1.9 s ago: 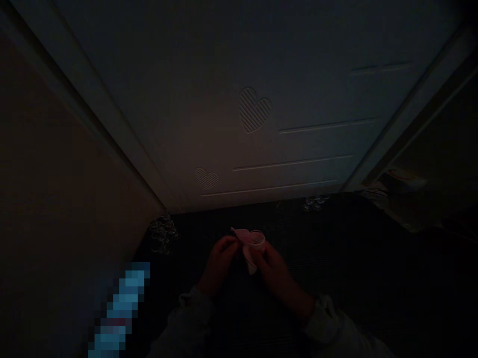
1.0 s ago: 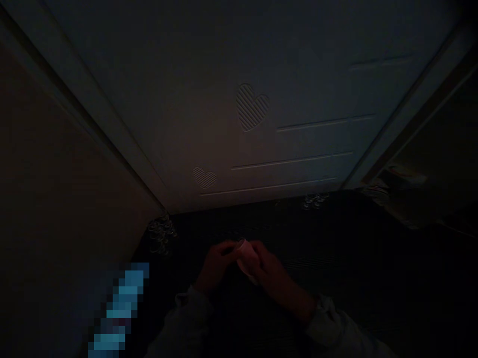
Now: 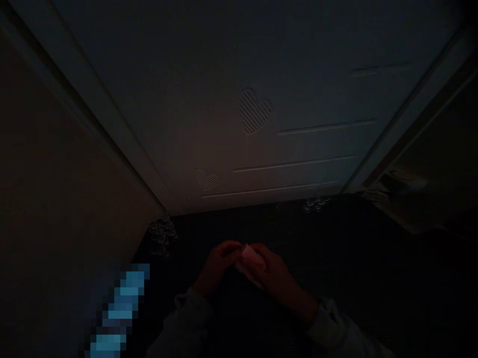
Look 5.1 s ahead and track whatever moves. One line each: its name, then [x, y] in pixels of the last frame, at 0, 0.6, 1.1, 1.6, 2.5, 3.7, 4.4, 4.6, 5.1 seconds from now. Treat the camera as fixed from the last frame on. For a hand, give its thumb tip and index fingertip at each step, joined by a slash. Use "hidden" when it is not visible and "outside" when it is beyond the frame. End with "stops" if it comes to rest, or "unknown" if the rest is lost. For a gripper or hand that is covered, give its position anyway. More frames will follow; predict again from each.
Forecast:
pink and white cloth: [251, 261] [252, 261] [252, 263] [254, 263] [247, 275] [244, 277] [247, 278] [246, 275] [259, 256]
small shiny metal piece: hidden hidden hidden hidden [240, 255] [240, 254] [240, 257] [236, 257] [227, 249]
left hand: [242, 250]/[243, 249] [242, 254]/[251, 247] [245, 255]/[250, 245] [246, 256]/[246, 249] [237, 244]/[239, 244] [239, 247]/[240, 247] [238, 246]/[240, 250] [232, 243]/[235, 244] [223, 234]/[229, 234]
right hand: [244, 260]/[243, 256] [246, 261]/[248, 262] [254, 248]/[248, 260] [252, 244]/[246, 260] [239, 273]/[245, 276] [240, 270]/[244, 277] [242, 261]/[240, 278] [241, 259]/[238, 276] [268, 233]/[255, 244]

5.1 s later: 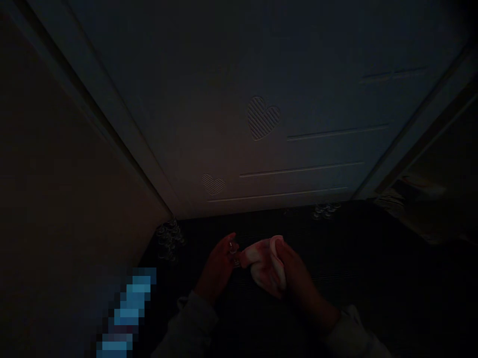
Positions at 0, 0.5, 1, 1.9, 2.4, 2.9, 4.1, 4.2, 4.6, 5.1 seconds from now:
pink and white cloth: [267, 262] [258, 271] [261, 271] [276, 224] [299, 211] hidden [289, 207] [289, 206] [290, 213] [289, 219]
small shiny metal piece: [234, 254] [242, 253] [251, 253] [262, 241] [276, 225] [267, 212] [269, 207] [269, 207] [266, 222] [254, 233]
left hand: [230, 238]/[235, 238] [252, 258]/[251, 255] [240, 245]/[243, 243] [258, 222]/[255, 205] [275, 238]/[276, 210] [255, 233]/[265, 212] [252, 248]/[261, 218] [252, 246]/[262, 219] [241, 242]/[253, 221] [246, 250]/[245, 221]
right hand: [277, 238]/[263, 250] [255, 260]/[249, 250] [257, 264]/[253, 256] [264, 215]/[266, 212] [297, 196]/[286, 213] unknown

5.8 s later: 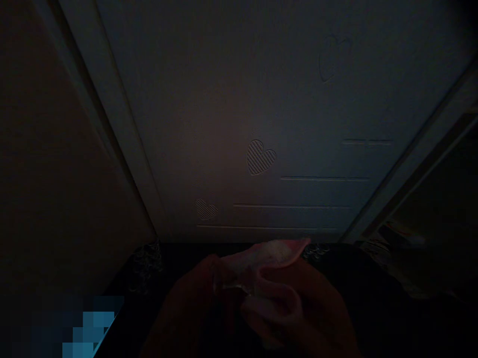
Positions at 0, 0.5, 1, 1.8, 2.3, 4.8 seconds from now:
pink and white cloth: [271, 275] [271, 270] [271, 276] [272, 266] [278, 263] hidden
small shiny metal piece: [234, 285] [229, 269] [235, 290] [240, 277] [237, 286] [249, 277]
left hand: [231, 268]/[234, 307] [231, 287]/[224, 261] [236, 311]/[229, 286] [238, 295]/[237, 267] [255, 282]/[250, 284] [254, 299]/[245, 290]
right hand: [267, 297]/[244, 295] [253, 283]/[250, 279] [256, 287]/[252, 286] [267, 291]/[252, 278] [254, 280]/[261, 277] unknown

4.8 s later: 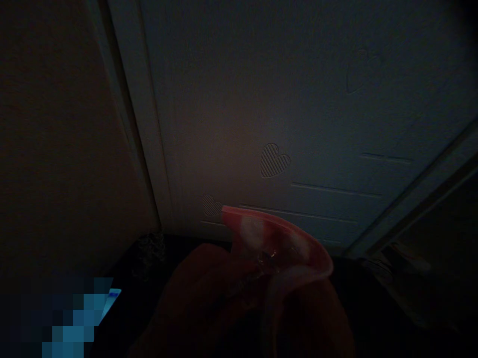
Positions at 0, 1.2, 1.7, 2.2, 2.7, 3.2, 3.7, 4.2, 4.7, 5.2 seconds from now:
pink and white cloth: hidden [278, 268] [270, 261] [272, 265] [272, 261] [276, 257] [276, 257] [277, 251] [279, 253] [278, 258]
small shiny metal piece: [258, 268] [260, 269] [260, 279] [260, 279] [264, 274] [267, 271] [267, 274] [271, 271] [267, 279] [261, 289]
left hand: [263, 286]/[251, 281] [244, 279]/[261, 285] unknown

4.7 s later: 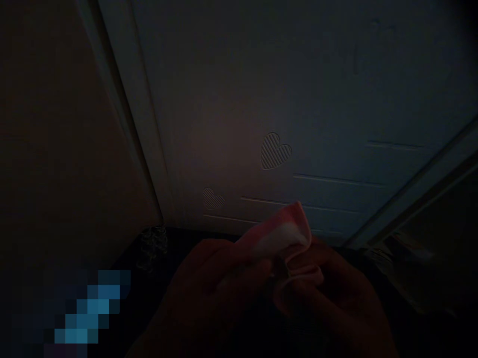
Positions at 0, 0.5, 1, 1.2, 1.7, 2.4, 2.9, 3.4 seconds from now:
small shiny metal piece: [273, 276] [268, 287] [254, 289] [255, 288] [255, 280] [262, 276] [268, 257] [268, 264]
left hand: [260, 269]/[268, 271] [274, 303]/[285, 300] unknown
right hand: [281, 280]/[290, 282] [280, 292]/[298, 293] [280, 301]/[300, 297] [277, 290]/[291, 294] [276, 289]/[284, 290] [277, 289]/[283, 291] [280, 269]/[290, 269] [281, 273]/[287, 272]

